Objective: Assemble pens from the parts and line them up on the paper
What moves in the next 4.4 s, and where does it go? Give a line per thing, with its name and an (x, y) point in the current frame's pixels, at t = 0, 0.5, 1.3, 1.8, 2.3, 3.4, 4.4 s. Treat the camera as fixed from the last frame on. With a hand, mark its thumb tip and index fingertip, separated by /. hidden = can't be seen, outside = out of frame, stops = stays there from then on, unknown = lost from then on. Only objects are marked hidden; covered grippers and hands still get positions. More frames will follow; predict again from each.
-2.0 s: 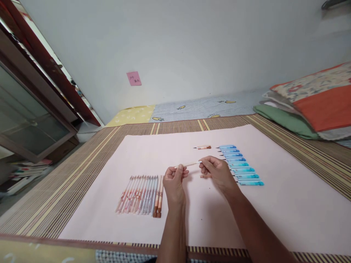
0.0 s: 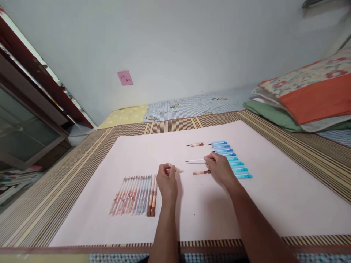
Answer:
pale pink pen front barrel: (177, 169) (179, 172) (180, 170) (174, 174) (174, 173) (173, 173) (169, 170)
white pen refill: (197, 161) (196, 160) (198, 157) (195, 159) (194, 159) (193, 159) (188, 162)
left hand: (174, 166)/(174, 168) (173, 165)/(170, 170) (185, 173)/(184, 175) (181, 165)/(180, 164) (182, 165)/(180, 164) (180, 165)/(179, 164) (178, 164)/(176, 164)
right hand: (205, 157)/(206, 163) (204, 157)/(204, 160) (206, 154)/(206, 157) (205, 151)/(207, 156) (204, 151)/(205, 156) (203, 151)/(204, 156) (195, 157)/(197, 160)

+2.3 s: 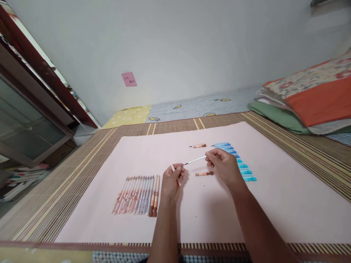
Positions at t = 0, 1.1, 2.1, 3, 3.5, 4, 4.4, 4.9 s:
pale pink pen front barrel: (175, 174) (175, 174) (171, 171) (167, 169) (162, 167) (164, 167) (167, 168) (188, 173)
white pen refill: (196, 160) (195, 160) (190, 163) (186, 165) (185, 166) (183, 167) (181, 167) (195, 166)
left hand: (183, 166)/(182, 165) (182, 166)/(181, 165) (180, 165)/(178, 165) (160, 162)/(161, 160) (155, 164)/(158, 163) (157, 165)/(160, 163) (164, 162)/(163, 162) (192, 169)/(192, 171)
right hand: (206, 153)/(207, 158) (205, 152)/(206, 158) (197, 158)/(199, 161) (195, 165)/(198, 172) (194, 166)/(197, 171) (193, 167)/(196, 171) (191, 166)/(194, 170) (201, 152)/(198, 161)

